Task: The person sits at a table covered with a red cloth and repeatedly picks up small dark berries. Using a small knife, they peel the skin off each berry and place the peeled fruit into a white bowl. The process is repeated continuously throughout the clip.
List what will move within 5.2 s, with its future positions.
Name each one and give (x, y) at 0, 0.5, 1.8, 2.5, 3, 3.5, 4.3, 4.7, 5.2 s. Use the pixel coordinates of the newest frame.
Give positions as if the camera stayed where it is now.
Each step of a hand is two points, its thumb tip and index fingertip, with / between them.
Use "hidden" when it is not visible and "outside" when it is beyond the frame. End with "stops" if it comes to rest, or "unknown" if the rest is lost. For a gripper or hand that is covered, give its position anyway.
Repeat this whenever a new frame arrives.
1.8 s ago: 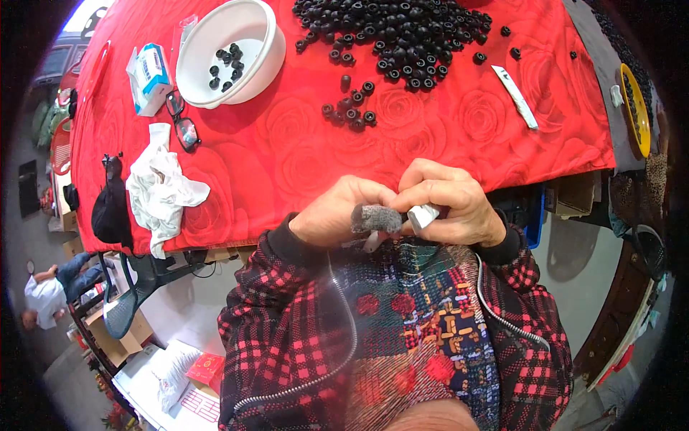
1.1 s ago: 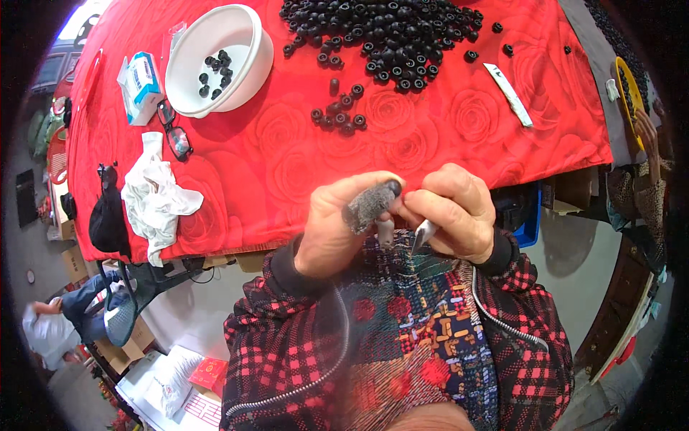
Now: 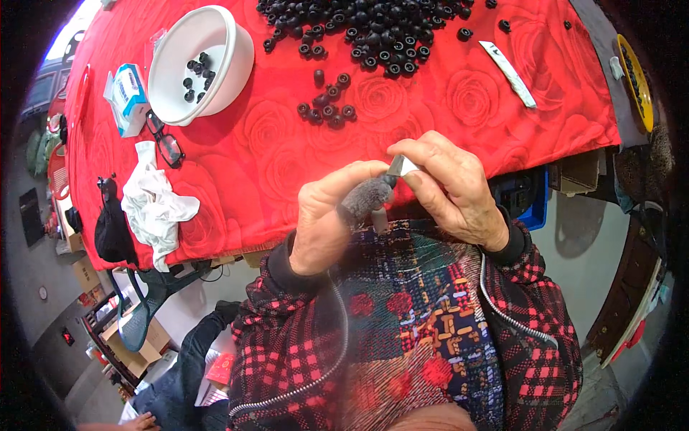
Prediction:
small knife with white-wrapped handle: (403, 166) (404, 165) (409, 163) (406, 214) (399, 167) stops
small dark berry: (389, 180) (390, 178) (380, 170) (383, 195) (373, 183) (379, 181) (382, 177) stops
left hand: (373, 189)/(390, 168) (375, 187)/(391, 169) (372, 183)/(372, 155) (374, 200)/(392, 189) (358, 189)/(377, 172) (365, 188)/(379, 169) stops
right hand: (410, 176)/(400, 149) (410, 176)/(402, 152) (389, 186)/(390, 158) (392, 209)/(381, 185) (408, 178)/(395, 146) (401, 178)/(391, 153) (404, 176)/(395, 151) (404, 174)/(394, 151) (404, 176)/(394, 157)

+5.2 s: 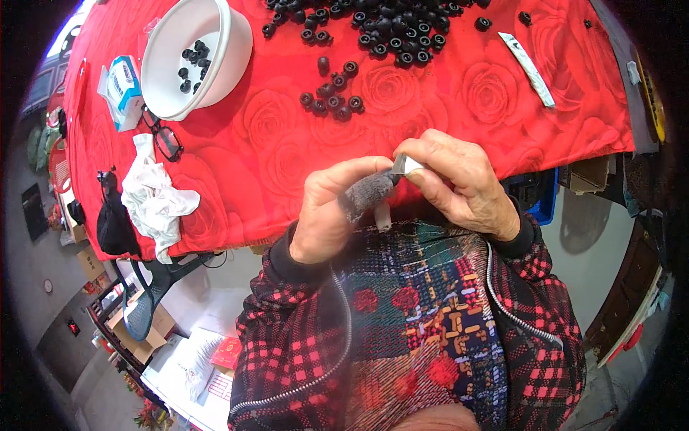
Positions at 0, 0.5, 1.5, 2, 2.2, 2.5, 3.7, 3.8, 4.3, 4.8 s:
small knife with white-wrapped handle: (406, 165) (406, 161) (415, 183) (393, 172) (394, 172) (395, 182) (411, 230) (414, 229) (428, 185) (406, 165)
small dark berry: (393, 177) (393, 173) (374, 179) (383, 188) (384, 188) (381, 185) (394, 222) (396, 222) (387, 183) (390, 180)
left hand: (374, 184)/(390, 163) (374, 179)/(390, 161) (359, 190)/(378, 167) (363, 193)/(384, 173) (361, 189)/(385, 172) (357, 185)/(381, 170) (388, 219)/(398, 218) (388, 216)/(400, 216) (377, 191)/(390, 175) (377, 192)/(389, 170)
right hand: (414, 175)/(404, 153) (412, 178)/(402, 157) (412, 198)/(402, 164) (404, 185)/(391, 157) (404, 184)/(391, 160) (406, 187)/(392, 164) (409, 231)/(391, 210) (412, 231)/(391, 207) (419, 203)/(410, 163) (411, 181)/(404, 151)

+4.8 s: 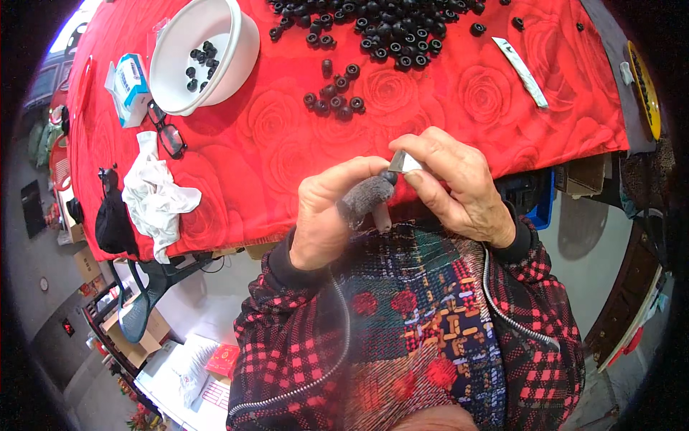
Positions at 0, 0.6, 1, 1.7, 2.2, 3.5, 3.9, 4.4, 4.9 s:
small knife with white-wrapped handle: (405, 162) (404, 161) (402, 160) (400, 159) (404, 195) (421, 140) (419, 143) (415, 143) (409, 145)
small dark berry: (390, 177) (390, 174) (389, 172) (388, 172) (362, 157) hidden hidden hidden hidden
left hand: (377, 188)/(389, 167) (374, 187)/(388, 164) (376, 184)/(388, 162) (373, 183)/(387, 162) (356, 167)/(368, 151) (182, 86)/(169, 74) (327, 116)/(320, 103) (338, 107)/(331, 86) (340, 98)/(335, 80)
right hand: (410, 177)/(403, 148) (411, 176)/(403, 147) (408, 174)/(401, 147) (407, 172)/(398, 150) (416, 197)/(405, 178) (420, 148)/(415, 121) (419, 155)/(413, 126) (416, 158)/(411, 126) (416, 153)/(406, 126)

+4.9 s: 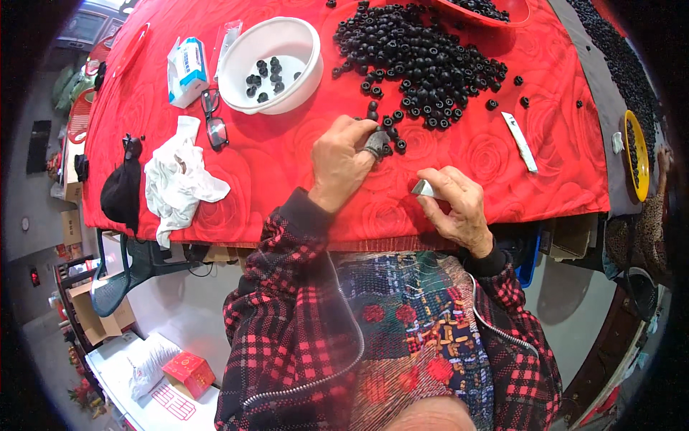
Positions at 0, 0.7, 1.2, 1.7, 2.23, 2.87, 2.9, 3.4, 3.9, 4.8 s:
small knife with white-wrapped handle: (423, 189) (404, 173) (401, 171) (402, 172) (402, 175) (401, 188) (401, 192) (412, 218) (410, 182) (434, 179)
left hand: (376, 139)/(375, 124) (375, 193)/(384, 174) (378, 188)/(386, 170) (378, 186)/(389, 170) (376, 186)/(389, 173) (380, 188)/(393, 169) (383, 192)/(396, 170) (374, 187)/(386, 172) (385, 197)/(393, 180) (378, 192)/(381, 169)
right hand: (427, 196)/(424, 173) (407, 184)/(403, 164) (406, 183)/(402, 161) (407, 183)/(403, 165) (406, 184)/(402, 168) (403, 198)/(398, 165) (403, 200)/(397, 167) (412, 222)/(406, 187) (413, 195)/(413, 168) (418, 196)/(418, 173)

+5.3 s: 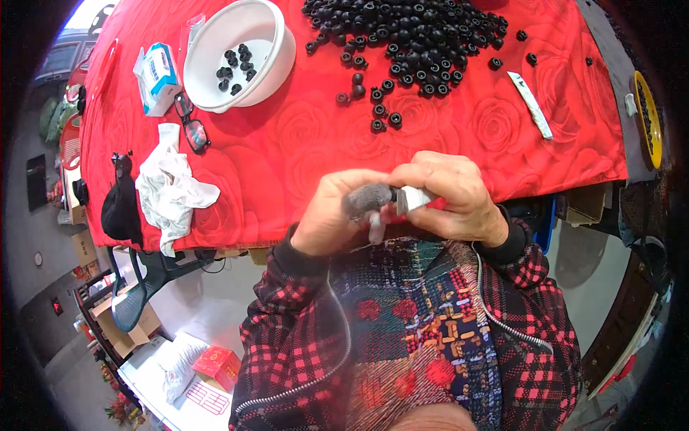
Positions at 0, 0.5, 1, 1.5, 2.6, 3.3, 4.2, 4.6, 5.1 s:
small knife with white-wrapped handle: (411, 199) (415, 223) (411, 173) (407, 174) (412, 193) (436, 156) (432, 163) (426, 189) (445, 235)
small dark berry: (393, 194) (401, 197) (393, 189) (393, 189) (395, 180) hidden hidden hidden hidden
small dark berry: (378, 125) (378, 125) (378, 125) (378, 125) (378, 125) (378, 125) (395, 160) (402, 181) (410, 211)
left hand: (380, 195)/(393, 187) (391, 196)/(408, 183) (376, 194)/(396, 181) (377, 192)/(395, 180) (372, 176)/(399, 179) (216, 89)/(198, 72) (348, 153)/(391, 145) (384, 180)/(402, 168) (396, 212)/(413, 203)
right hand: (409, 205)/(392, 178) (410, 213)/(405, 184) (416, 184)/(408, 158) (413, 184)/(406, 164) (406, 195)/(399, 167) (425, 154)/(428, 145) (407, 174)/(411, 148) (409, 192)/(404, 171) (414, 225)/(410, 201)

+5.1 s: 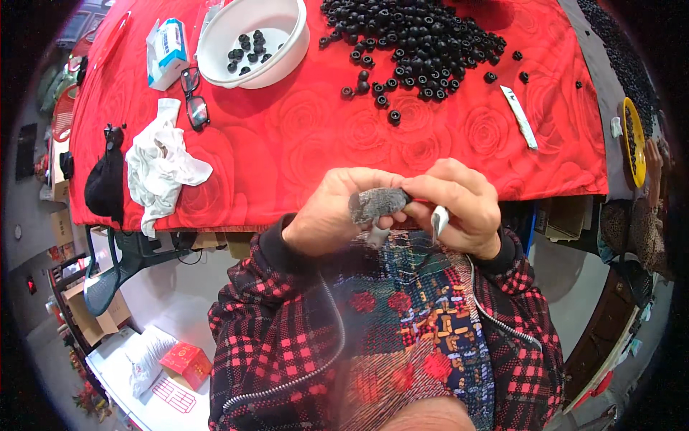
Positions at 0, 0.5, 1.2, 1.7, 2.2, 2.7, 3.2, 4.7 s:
small knife with white-wrapped handle: (439, 220) (447, 187) (417, 175) (414, 173) (412, 169) (415, 163) (414, 161) (414, 169)
small dark berry: (406, 196) (405, 193) (402, 186) (401, 184) (399, 178) (400, 173) (399, 171) (400, 178)
left hand: (393, 197)/(408, 191) (389, 196)/(409, 184) (386, 184)/(404, 173) (385, 181)/(401, 171) (384, 179)/(400, 168) stops
right hand: (408, 211)/(409, 184) (429, 209)/(431, 168) (422, 186)/(418, 163) (418, 183)/(415, 162) (416, 180)/(413, 159) (416, 174)/(415, 153) (415, 170)/(413, 152) (416, 192)/(412, 177)

